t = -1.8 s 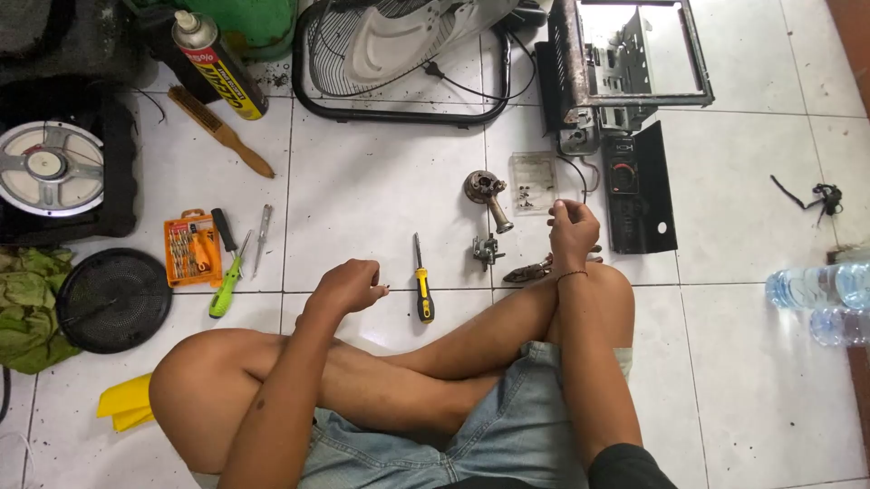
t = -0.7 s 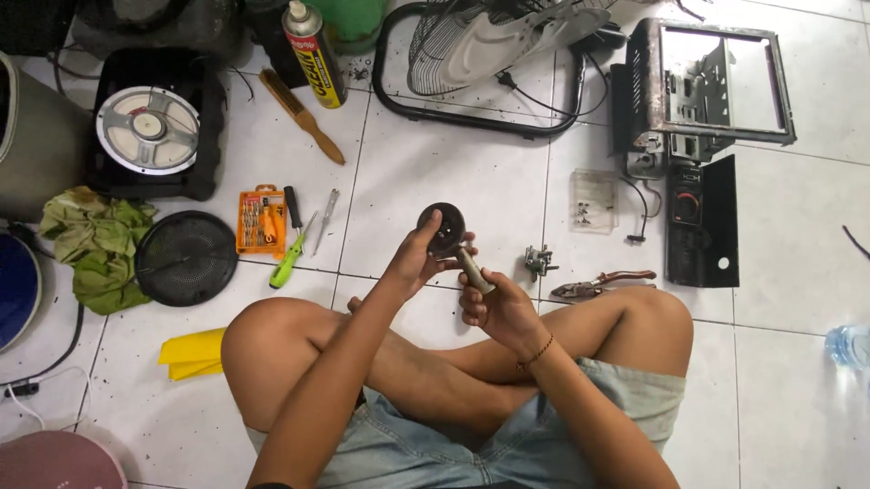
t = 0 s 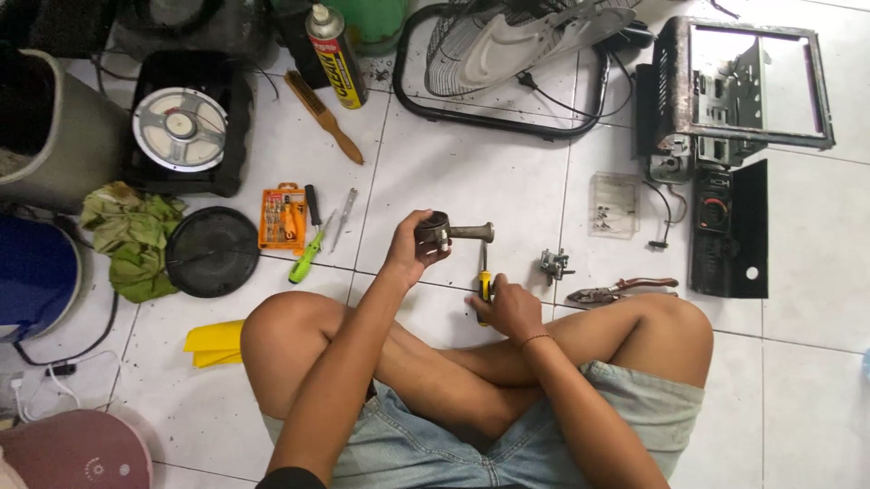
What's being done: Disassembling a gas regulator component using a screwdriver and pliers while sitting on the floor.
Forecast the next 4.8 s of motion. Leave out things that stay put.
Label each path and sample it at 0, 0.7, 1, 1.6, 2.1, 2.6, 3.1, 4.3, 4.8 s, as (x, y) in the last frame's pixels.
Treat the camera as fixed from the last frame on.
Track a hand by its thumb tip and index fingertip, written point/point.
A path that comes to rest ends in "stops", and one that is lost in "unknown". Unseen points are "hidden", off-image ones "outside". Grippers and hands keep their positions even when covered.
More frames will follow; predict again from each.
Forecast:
metal stove burner with tube: (447, 231) (437, 220) (438, 227) (433, 220) (435, 221) (433, 227) (435, 234) (428, 229) (444, 240)
left hand: (431, 210)/(435, 219) (448, 224)/(435, 216) (445, 216)/(436, 220) (446, 210)/(430, 215) (448, 207)/(433, 211) (454, 222)/(423, 223) (458, 236)/(435, 239) (451, 227)/(429, 237) (470, 241)/(442, 250)
right hand: (471, 299)/(499, 294) (491, 286)/(481, 293) (497, 280)/(482, 285) (491, 283)/(478, 293) (490, 286)/(480, 301) (499, 279)/(495, 296) (502, 286)/(493, 307) (494, 287)/(489, 312) (487, 275)/(497, 305)

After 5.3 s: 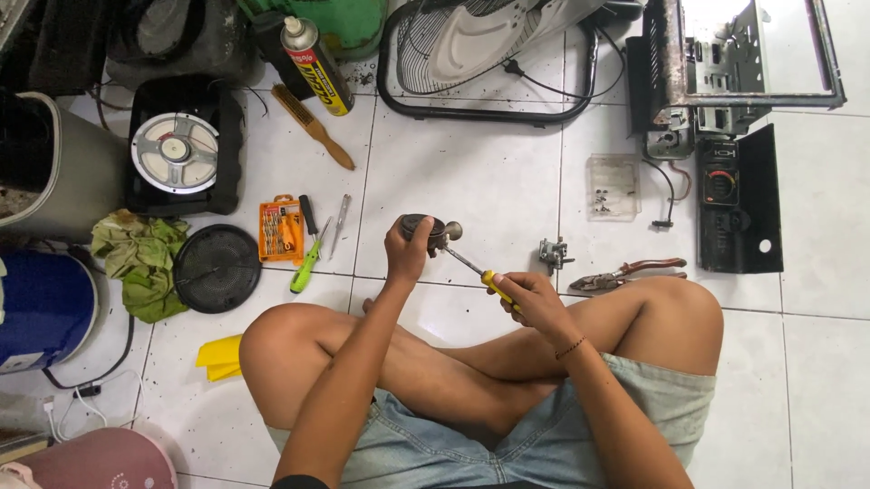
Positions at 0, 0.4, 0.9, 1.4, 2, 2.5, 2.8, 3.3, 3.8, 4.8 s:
metal stove burner with tube: (426, 230) (428, 228) (428, 230) (428, 231) (426, 231) (428, 230) (429, 231) (431, 234) (432, 235) (444, 247)
left hand: (433, 217)/(429, 231) (431, 217)/(429, 229) (436, 227)/(427, 233) (429, 225)/(420, 235) (437, 221)/(423, 235) (442, 222)/(427, 235) (449, 223)/(429, 235) (456, 226)/(435, 236) (455, 227)/(435, 235) (472, 234)/(452, 246)
right hand: (497, 275)/(490, 294) (498, 276)/(492, 293) (497, 280)/(492, 307) (489, 284)/(494, 300) (500, 276)/(496, 297) (494, 285)/(502, 282) (496, 284)/(502, 292) (506, 278)/(500, 300) (499, 284)/(502, 289) (480, 265)/(470, 274)

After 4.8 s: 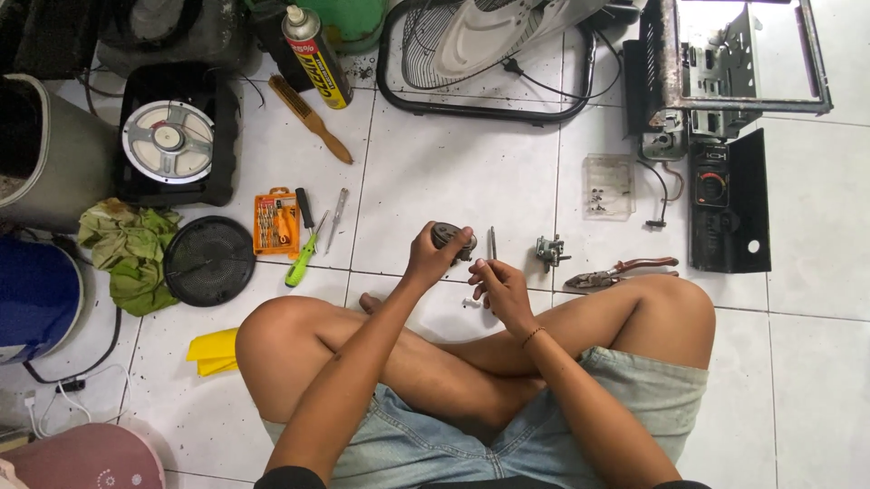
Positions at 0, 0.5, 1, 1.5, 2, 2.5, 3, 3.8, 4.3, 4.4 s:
small white ceramic igniter pin: (470, 303) (470, 303) (470, 303) (470, 303) (470, 303) hidden hidden (480, 270) (611, 210) (627, 202)
left hand: (474, 230)/(454, 242) (488, 247)/(463, 244) (490, 250)/(465, 242) (489, 251)/(463, 240) (455, 250)/(447, 233) (460, 262)/(454, 233) (466, 313)/(465, 311) (476, 279)/(478, 267) (463, 256)/(459, 244) (463, 255)/(459, 245)
right hand: (481, 261)/(471, 270) (481, 262)/(470, 271) (473, 271)/(475, 268) (476, 270)/(478, 268) (470, 291)/(465, 285) (486, 274)/(477, 271) (490, 270)/(486, 264) (489, 282)/(484, 269) (610, 216)/(600, 203) (632, 221)/(628, 211)

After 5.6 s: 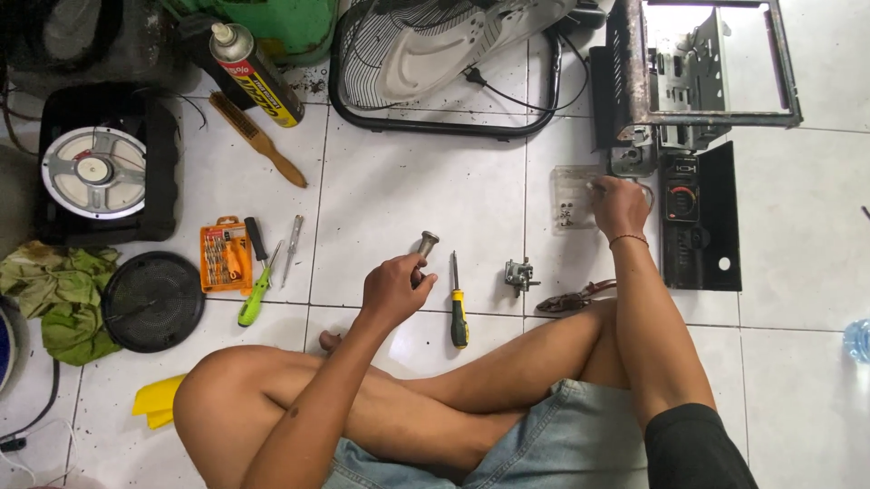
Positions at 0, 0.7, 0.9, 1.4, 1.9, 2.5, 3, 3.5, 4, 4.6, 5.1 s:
metal stove burner with tube: (423, 254) (426, 254) (425, 254) (422, 250) (419, 250) (420, 250) (418, 251) (419, 251) (418, 251) (415, 275) (438, 310)
left hand: (430, 280)/(423, 268) (431, 280)/(424, 268) (431, 281)/(424, 268) (433, 277)/(426, 264) (428, 277)/(421, 264) (428, 277)/(421, 265) (427, 278)/(420, 266) (427, 278)/(420, 265) (425, 274)/(415, 261) (421, 289)/(410, 263) (412, 291)/(446, 249)
right hand: (598, 192)/(592, 184) (593, 194)/(584, 188) (593, 195)/(584, 188) (594, 196)/(588, 187) (603, 199)/(594, 189) (598, 204)/(589, 196) (601, 197)/(593, 190) (598, 198)/(588, 193) (610, 195)/(596, 186) (497, 290)/(494, 278) (481, 272)/(467, 286)

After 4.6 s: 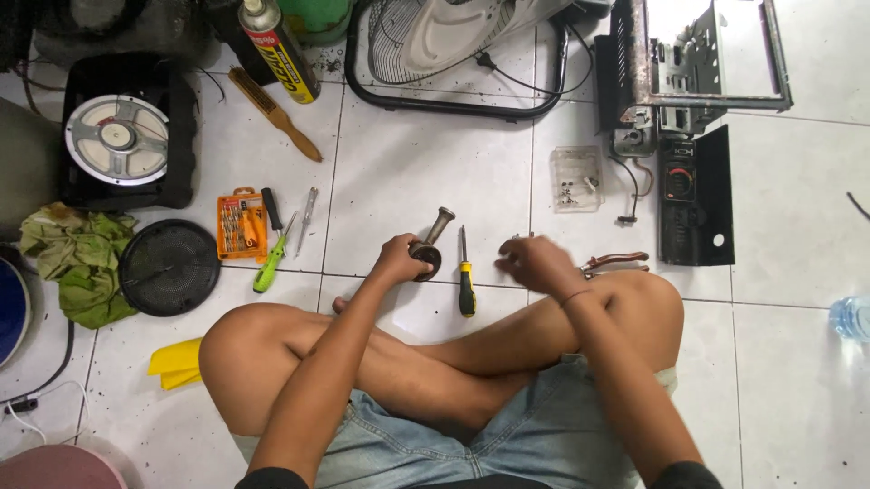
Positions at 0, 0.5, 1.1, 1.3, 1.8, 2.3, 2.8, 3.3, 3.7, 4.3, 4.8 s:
metal stove burner with tube: (428, 249) (464, 263) (533, 159) (533, 151) (534, 149) (538, 147) (542, 147) (543, 148) (629, 190) (619, 197) (612, 188)
left hand: (430, 268)/(419, 245) (426, 264)/(460, 222) (437, 285)/(430, 260) (432, 278)/(428, 257) (434, 282)/(429, 261) stops
right hand: (505, 265)/(501, 255) (492, 245)/(475, 263) (534, 171)/(538, 181) (529, 168)/(537, 170) (527, 189)/(535, 177) (528, 185)/(541, 173) (528, 173)/(545, 180) (553, 166)/(552, 172) (637, 209)/(627, 212) (621, 220)/(629, 223) (618, 210)/(627, 212)

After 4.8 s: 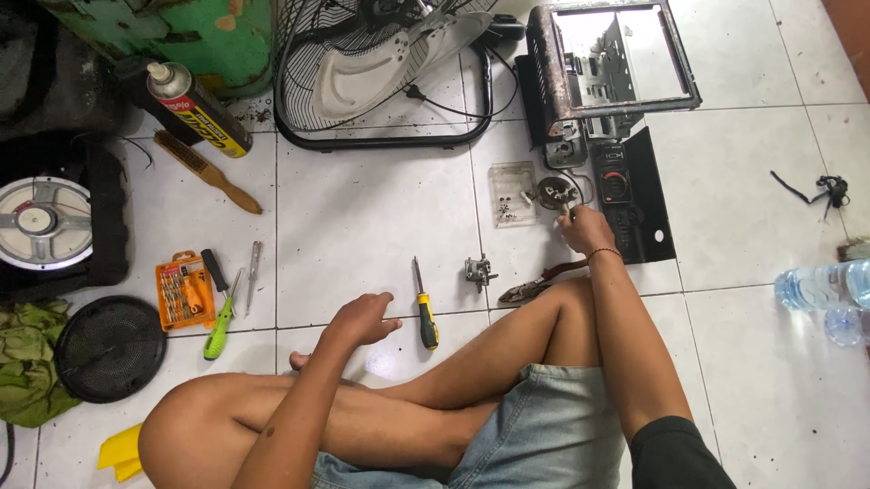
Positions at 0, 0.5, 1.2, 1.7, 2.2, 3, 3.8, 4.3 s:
yellow and black screwdriver: (424, 306) (424, 306) (424, 306) (417, 303) (436, 288) (420, 303) stops
small metal gas regulator valve: (478, 272) (478, 272) (465, 273) (363, 294) (350, 284) (355, 291) (358, 284) (363, 282)
left hand: (396, 325)/(386, 302) (395, 324)/(385, 300) (406, 312)/(393, 292) (361, 255)/(373, 280) (346, 259)/(357, 271) (358, 261)/(365, 276) (374, 286)/(373, 279) (378, 286)/(375, 283)
right hand: (565, 218)/(575, 218) (523, 221)/(524, 220) (454, 293)/(472, 260) (405, 306)/(433, 300) (436, 302)/(428, 302) (417, 307)/(418, 319) (425, 299)/(436, 330) (425, 304)/(432, 323)

